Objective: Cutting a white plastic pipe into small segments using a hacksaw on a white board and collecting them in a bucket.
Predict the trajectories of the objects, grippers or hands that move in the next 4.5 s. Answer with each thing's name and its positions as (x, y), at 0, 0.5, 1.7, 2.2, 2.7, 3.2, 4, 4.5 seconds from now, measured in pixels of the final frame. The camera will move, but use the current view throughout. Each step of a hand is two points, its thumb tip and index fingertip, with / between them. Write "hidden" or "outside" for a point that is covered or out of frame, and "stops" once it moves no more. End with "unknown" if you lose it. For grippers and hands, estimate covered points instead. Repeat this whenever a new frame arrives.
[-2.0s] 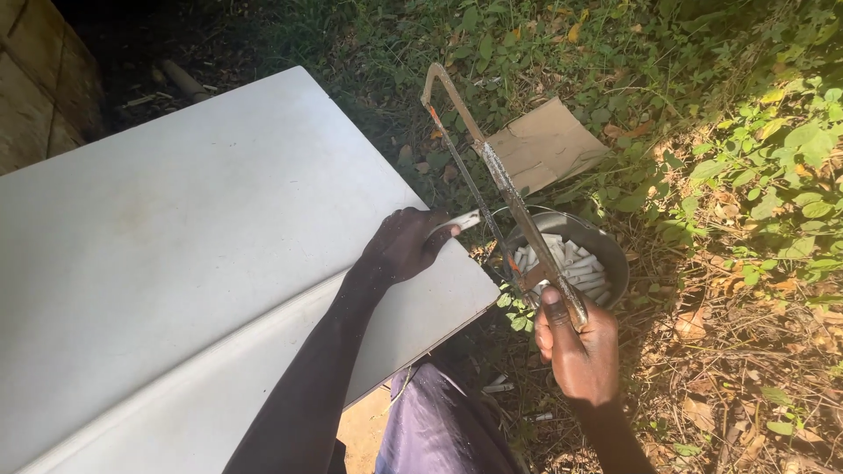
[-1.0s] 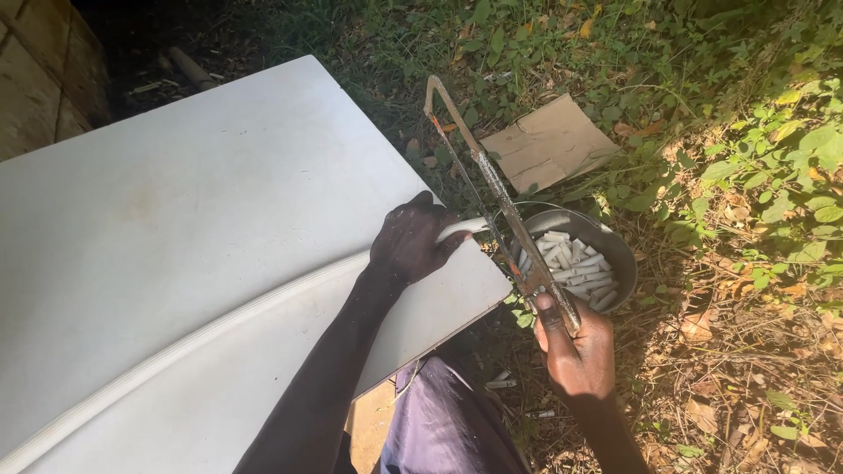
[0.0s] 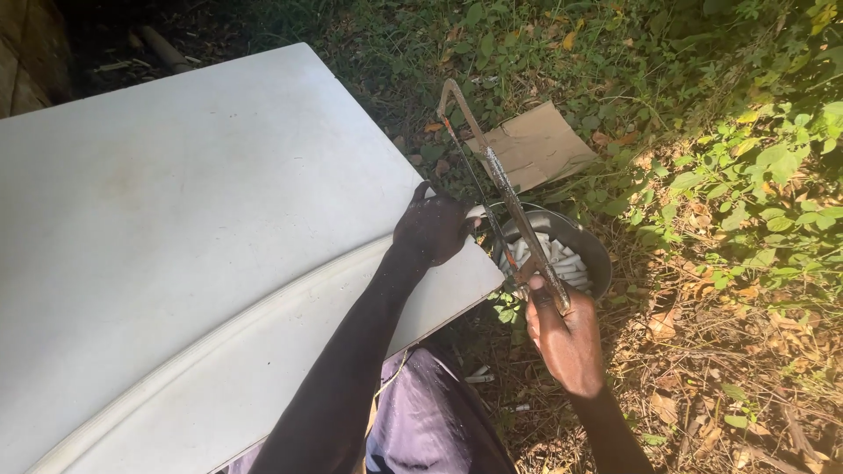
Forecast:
metal hacksaw: (506, 198) (503, 203) (513, 206) (524, 232) (525, 232) (517, 208) (530, 232) (537, 256)
long white plastic pipe: (240, 323) (242, 321) (254, 302) (257, 300) (252, 293) stops
right hand: (539, 277)/(535, 329) (534, 286)/(537, 333) (543, 299)/(534, 310) (557, 338)/(557, 345) (563, 344)/(571, 333) (540, 290)/(543, 331) (559, 370)/(557, 346) (571, 396)/(572, 419)

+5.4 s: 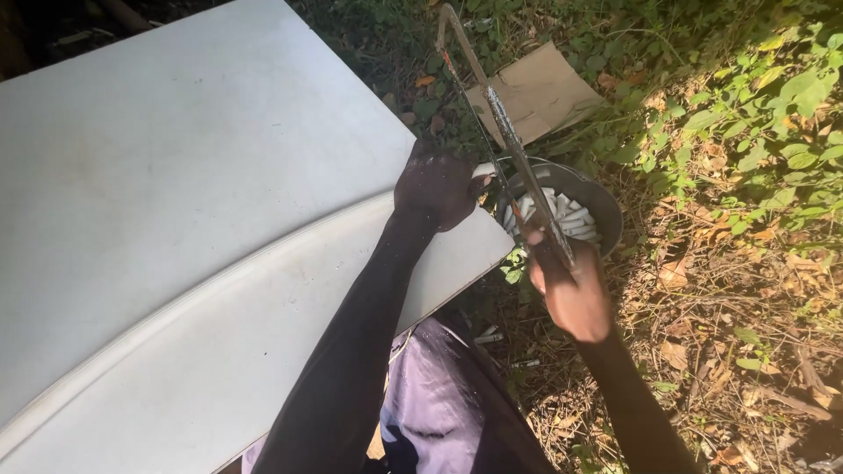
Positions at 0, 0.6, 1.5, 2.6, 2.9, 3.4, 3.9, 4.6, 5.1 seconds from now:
metal hacksaw: (507, 141) (517, 159) (511, 153) (520, 191) (526, 212) (524, 194) (535, 161) (562, 174) (549, 183)
left hand: (483, 179)/(467, 175) (483, 177)/(467, 176) (486, 178)/(469, 176) (484, 177)/(479, 165) (481, 178)/(464, 174) (487, 176)/(463, 175) (487, 175)/(468, 175) (484, 178)/(467, 171) (488, 176)/(479, 160)
right hand: (541, 222)/(531, 266) (543, 279)/(537, 317) (531, 235)/(520, 260) (548, 299)/(558, 337) (567, 346)/(562, 333) (560, 332)/(555, 313) (583, 245)/(580, 245) (619, 222)/(615, 243) (606, 210)/(592, 212)

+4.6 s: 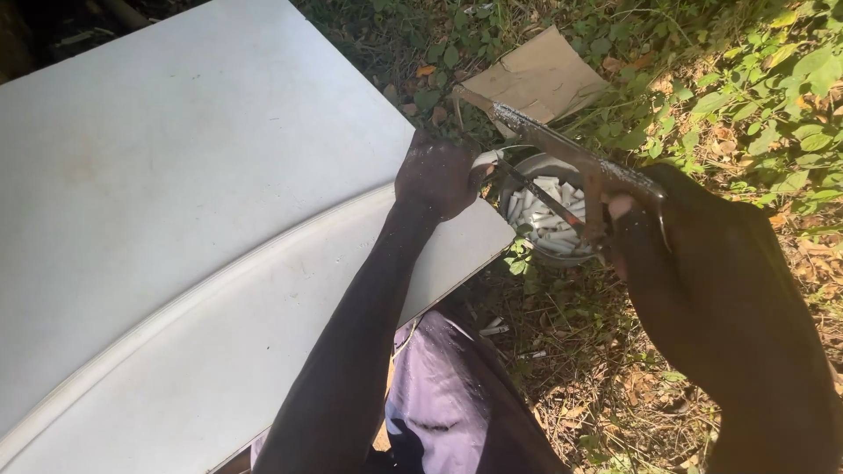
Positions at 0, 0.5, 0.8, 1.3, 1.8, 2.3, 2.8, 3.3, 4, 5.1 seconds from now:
metal hacksaw: (560, 158) (548, 168) (650, 85) (567, 130) (542, 186) (530, 188) (578, 154) (552, 114) (527, 75) (508, 153)
long white plastic pipe: (237, 270) (237, 271) (242, 271) (243, 267) (252, 265) (258, 266) (251, 264) (234, 271) (238, 272) (257, 266)
left hand: (486, 166)/(468, 160) (489, 164)/(481, 148) (485, 161)/(457, 174) (483, 156)/(450, 170) (490, 152)/(449, 167) (477, 155)/(455, 161) (479, 161)/(458, 164) (478, 165)/(483, 150) (478, 175)/(479, 158) (482, 154)/(459, 174)
right hand: (618, 204)/(615, 227) (606, 194)/(592, 196) (691, 182)/(660, 201) (566, 256)/(547, 280) (562, 308)/(536, 318) (564, 291)/(535, 324) (568, 263)/(544, 291) (547, 218)/(542, 259) (513, 132)/(520, 155) (539, 259)/(517, 275)

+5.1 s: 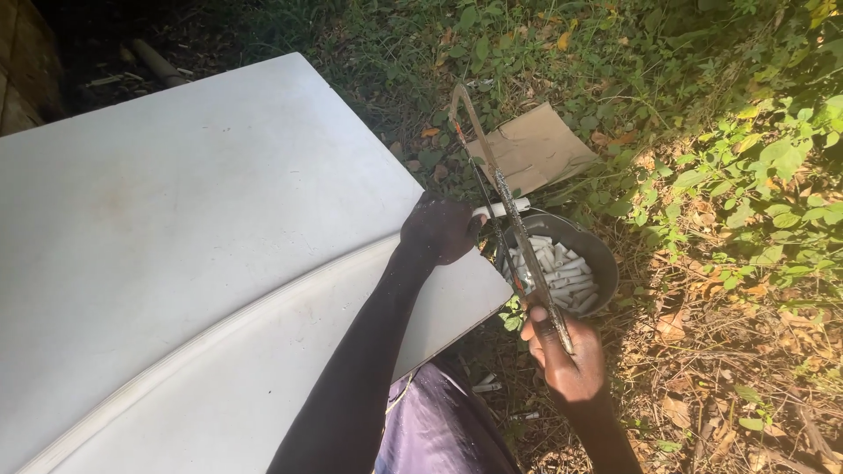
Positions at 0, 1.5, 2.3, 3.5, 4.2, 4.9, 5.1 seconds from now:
metal hacksaw: (510, 217) (518, 220) (524, 234) (530, 236) (532, 246) (532, 242) (530, 238)
long white plastic pipe: (263, 308) (265, 304) (278, 290) (278, 289) (261, 321) (268, 287) (273, 291)
left hand: (484, 215)/(462, 231) (488, 213)/(467, 222) (487, 211)/(468, 212) (490, 211)/(469, 221) (484, 207)/(463, 222) (484, 218)/(468, 222) (485, 219)/(469, 226)
right hand: (537, 316)/(515, 331) (549, 321)/(538, 313) (553, 357)/(565, 344) (569, 366)/(565, 388) (567, 369)/(559, 388) (576, 366)/(566, 391) (572, 344)/(558, 381)

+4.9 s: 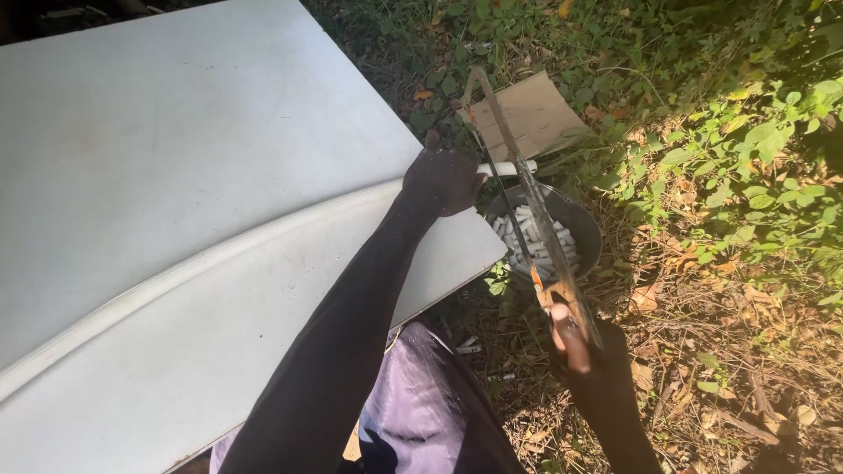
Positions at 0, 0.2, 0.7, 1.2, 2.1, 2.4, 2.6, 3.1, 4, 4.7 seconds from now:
metal hacksaw: (531, 201) (532, 196) (540, 209) (544, 223) (528, 191) (525, 186) (509, 165) (516, 168) (527, 244) (511, 186)
long white plastic pipe: (257, 238) (262, 242) (265, 240) (266, 253) (265, 249) (268, 249) (259, 243) (268, 238) (273, 239) (278, 231)
right hand: (566, 323)/(554, 347) (566, 301)/(550, 335) (574, 325)/(567, 378) (586, 344)/(595, 393) (543, 327)/(562, 308) (556, 289)/(548, 310) (552, 294)/(545, 316) (539, 265)/(528, 256) (547, 366)/(548, 386) (518, 294)/(509, 293)

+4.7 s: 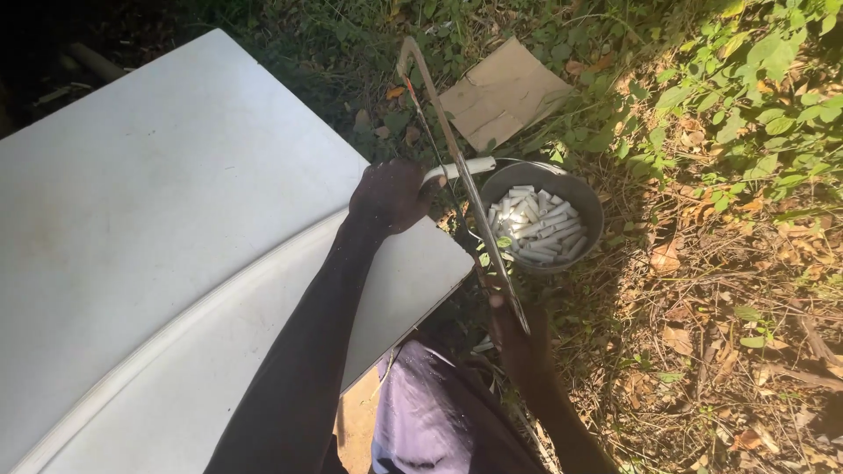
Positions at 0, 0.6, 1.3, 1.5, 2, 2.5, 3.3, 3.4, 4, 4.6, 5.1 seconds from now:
metal hacksaw: (468, 187) (445, 173) (506, 176) (435, 130) (409, 140) (411, 138) (411, 123) (411, 126) (412, 135) (414, 129) (410, 121)
long white plastic pipe: (241, 283) (218, 299) (223, 293) (221, 286) (242, 271) (289, 246) (318, 212) (320, 216) (291, 243) (255, 269) (239, 275)
short white pipe segment: hidden (461, 178) hidden hidden hidden hidden hidden hidden (486, 305) (549, 225) hidden
left hand: (443, 175)/(418, 182) (440, 176)/(413, 190) (443, 173)/(415, 197) (445, 142)/(422, 195) (426, 153)/(417, 186) (435, 158)/(415, 194) (434, 154)/(423, 176) (435, 154)/(421, 192) (438, 161)/(417, 198) stops
right hand: (495, 300)/(489, 299) (472, 286)/(478, 317) (515, 260)/(513, 288) (470, 218)/(483, 236) (508, 256)/(497, 238) (476, 280)/(473, 266) (461, 283)/(464, 273) (455, 279)/(460, 270) (494, 320)/(500, 312) (544, 227)/(541, 230) (467, 216)/(466, 188)

